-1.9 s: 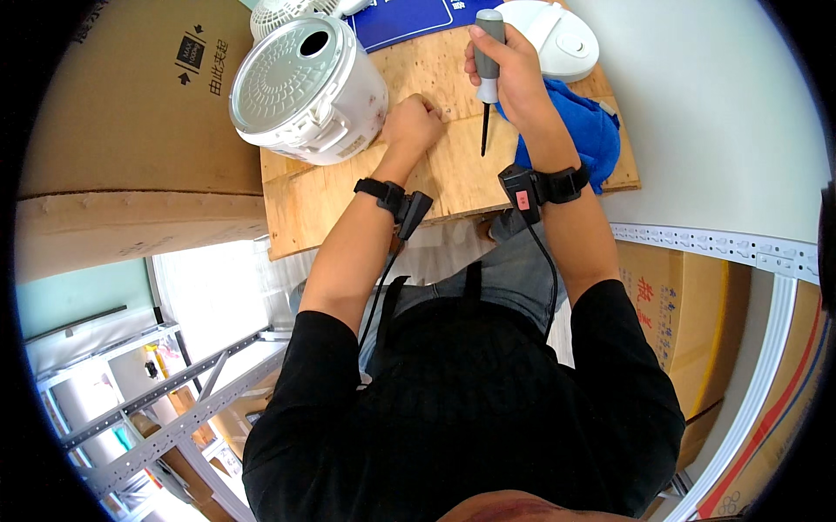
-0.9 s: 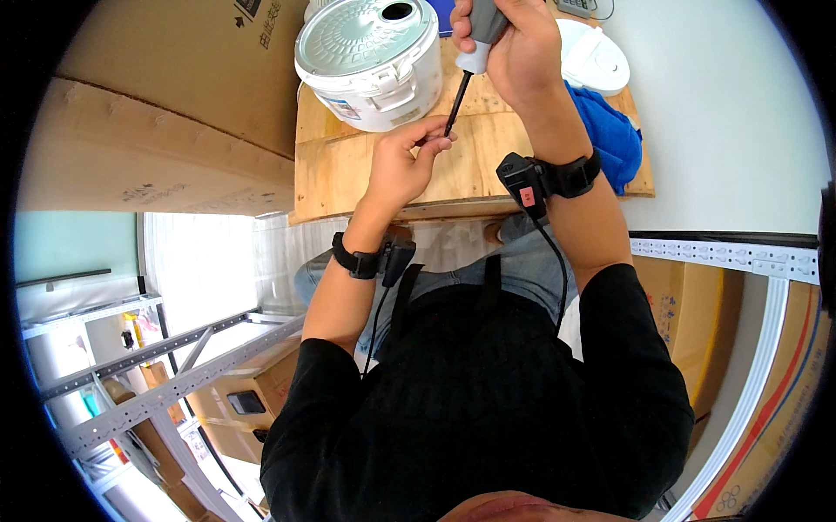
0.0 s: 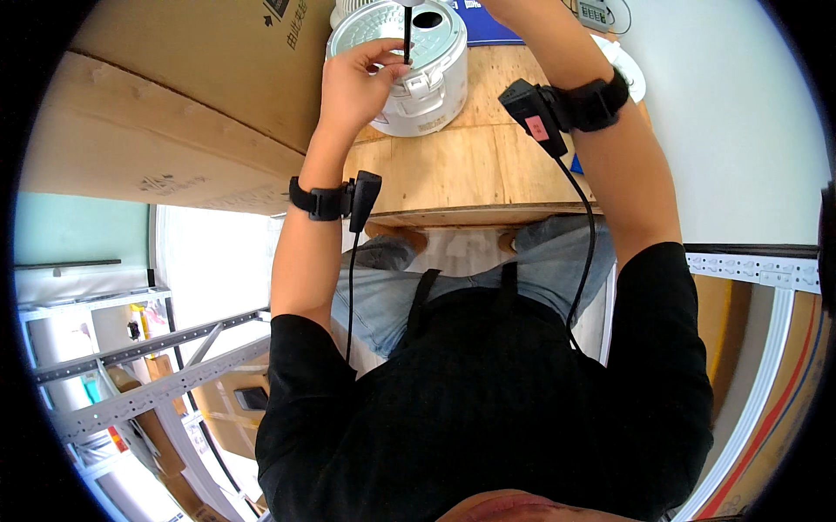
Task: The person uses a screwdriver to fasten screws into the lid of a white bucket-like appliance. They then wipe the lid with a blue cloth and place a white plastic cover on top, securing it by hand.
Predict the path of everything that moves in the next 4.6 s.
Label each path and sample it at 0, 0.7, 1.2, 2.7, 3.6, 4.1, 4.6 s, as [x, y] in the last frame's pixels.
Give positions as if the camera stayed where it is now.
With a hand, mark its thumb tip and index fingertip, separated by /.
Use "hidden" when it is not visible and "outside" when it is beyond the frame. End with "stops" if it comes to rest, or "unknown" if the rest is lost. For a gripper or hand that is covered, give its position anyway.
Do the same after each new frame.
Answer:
gray-handled screwdriver: [408, 8] [402, 1] [396, 2] [403, 3] [392, 7] [393, 6] outside
left hand: [400, 68]/[401, 48] [404, 66]/[407, 49] [413, 52]/[408, 44] [417, 41]/[418, 40] [416, 45]/[409, 45] [413, 43]/[411, 45] [423, 49]/[418, 50]

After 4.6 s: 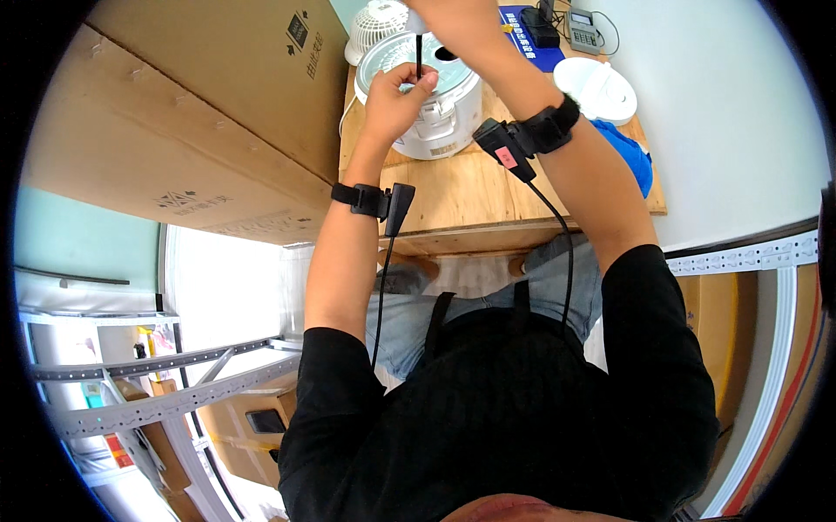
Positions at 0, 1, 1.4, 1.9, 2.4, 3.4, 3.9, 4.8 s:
gray-handled screwdriver: [417, 23] [498, 111] [481, 122] [549, 108] [562, 112] [497, 91] [459, 92] [385, 46]
white rice cooker with metal inner lid: [423, 94] [413, 97] [403, 100] stops
small screw: hidden hidden hidden hidden [510, 141] [471, 166] [455, 169] [403, 111]
left hand: [437, 79]/[432, 80] [394, 130]/[401, 105] [362, 131]/[380, 120] [494, 147]/[494, 136] [512, 140]/[500, 139] [467, 168]/[473, 153] [453, 171]/[461, 154] [394, 111]/[395, 96]
right hand: outside [472, 65]/[480, 72] [454, 75]/[462, 83] [550, 61]/[549, 67] [564, 72]/[560, 75] [521, 29]/[501, 22] [484, 14]/[438, 19] outside

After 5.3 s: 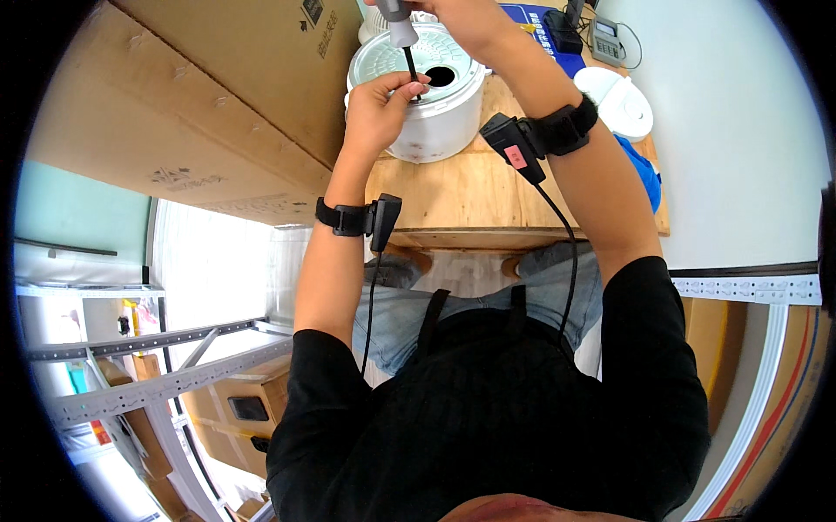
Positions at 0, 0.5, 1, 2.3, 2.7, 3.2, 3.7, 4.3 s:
gray-handled screwdriver: [402, 31] [412, 29] [418, 33] [406, 33] [409, 29] [538, 78] [512, 120] [582, 125]
left hand: [420, 86]/[423, 80] [420, 80]/[417, 78] [435, 80]/[435, 73] [425, 74]/[421, 80] [429, 74]/[419, 75] [459, 95]/[453, 88] [413, 123]/[415, 112] [509, 143]/[510, 126]
right hand: outside outside outside [381, 9]/outside [386, 3]/outside [525, 39]/[533, 37] [494, 85]/[501, 80] [593, 89]/[589, 90]

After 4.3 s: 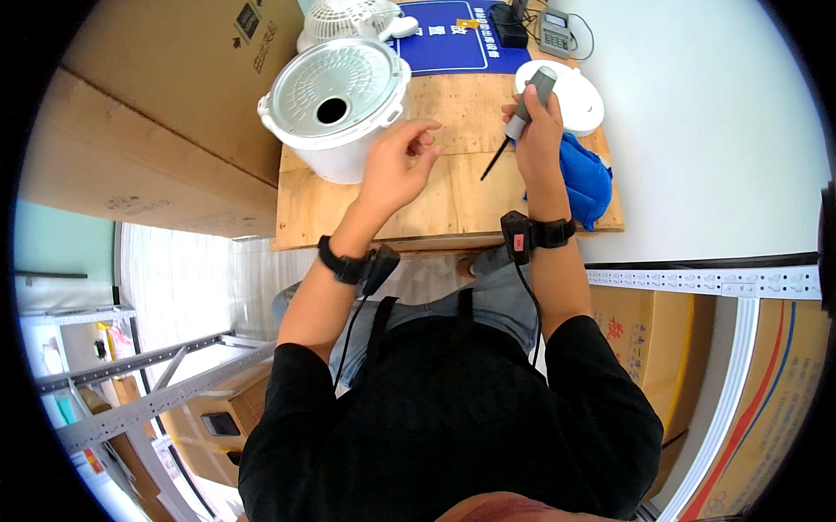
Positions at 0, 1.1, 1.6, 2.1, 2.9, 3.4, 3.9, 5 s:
gray-handled screwdriver: [517, 124] [500, 121] [449, 122] [397, 150] [394, 139] [390, 139] [360, 50] [334, 49]
small screw: hidden [431, 168] [400, 178] [387, 214] [377, 208] [374, 216] [364, 116] [353, 122]
left hand: [435, 150]/[435, 132] [425, 166]/[427, 157] [396, 179]/[401, 171] [386, 218]/[397, 207] [374, 211]/[384, 196] [371, 216]/[386, 201] [358, 119]/[364, 96] [360, 97]/[365, 90]
right hand: [528, 85]/[525, 87] [528, 90]/[553, 71] [482, 85]/[500, 46] [419, 119]/[412, 43] [412, 97]/[419, 30] [410, 92]/[401, 33] outside [292, 7]/outside

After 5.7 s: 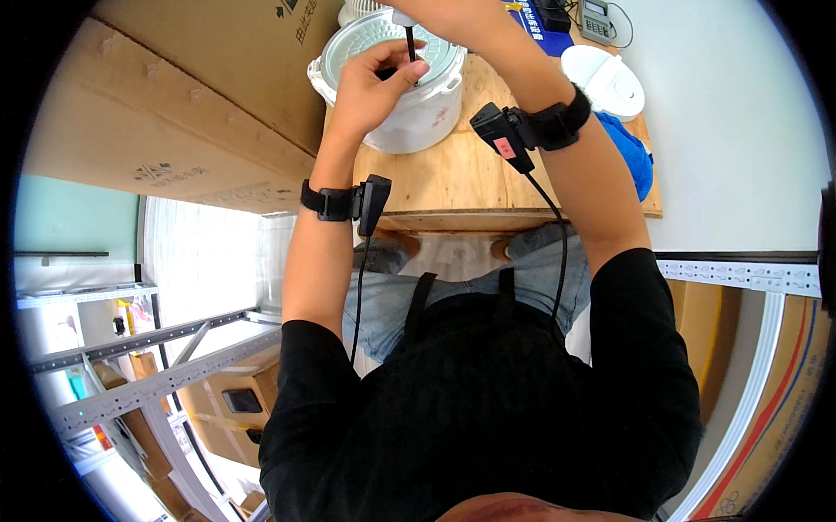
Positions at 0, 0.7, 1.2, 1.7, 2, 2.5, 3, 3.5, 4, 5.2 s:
gray-handled screwdriver: [405, 18] [407, 21] [395, 25] [402, 33] [399, 42] [407, 39] [403, 47] [406, 42] [401, 34] [517, 121]
left hand: [419, 61]/[420, 54] [411, 64]/[413, 62] [409, 63]/[405, 66] [412, 67]/[407, 69] [407, 62]/[412, 66] [424, 65]/[421, 60] [409, 64]/[413, 61] [413, 62]/[419, 63] [425, 69]/[427, 59] [419, 87]/[423, 75]
right hand: outside outside outside outside outside outside outside outside outside [520, 103]/[544, 101]

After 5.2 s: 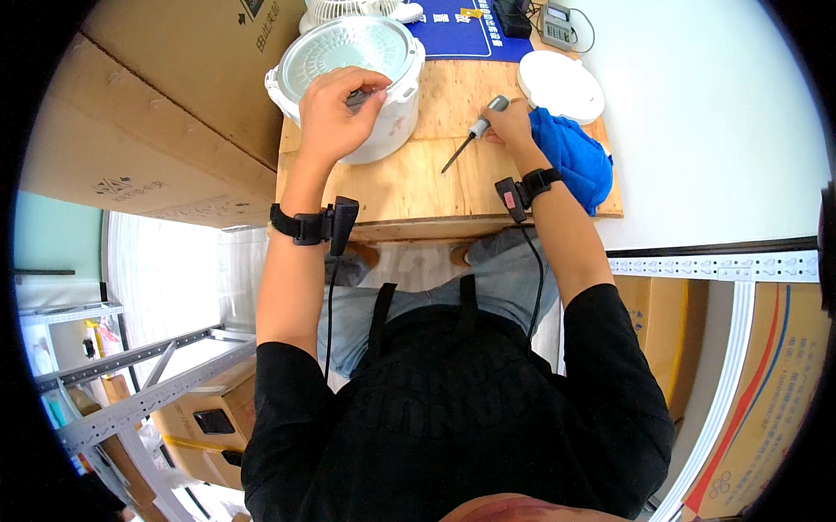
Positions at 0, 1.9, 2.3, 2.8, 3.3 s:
gray-handled screwdriver: [478, 128] [439, 108] stops
white rice cooker with metal inner lid: [347, 87] [362, 86] [365, 87] [358, 80] [358, 80]
blue cloth: [576, 158] [514, 136] [458, 151] [452, 179] [545, 155]
white round plastic cover: [560, 86] [560, 86] [560, 86] [560, 86] [523, 105]
left hand: [380, 94]/[384, 81] [304, 82]/[316, 61] [308, 82]/[318, 61] [368, 78]/[375, 58] [511, 117]/[500, 99]
right hand: [481, 110]/[507, 107] [545, 141]/[540, 116] [493, 126]/[475, 127] [453, 186]/[468, 153] [509, 167]/[487, 148]

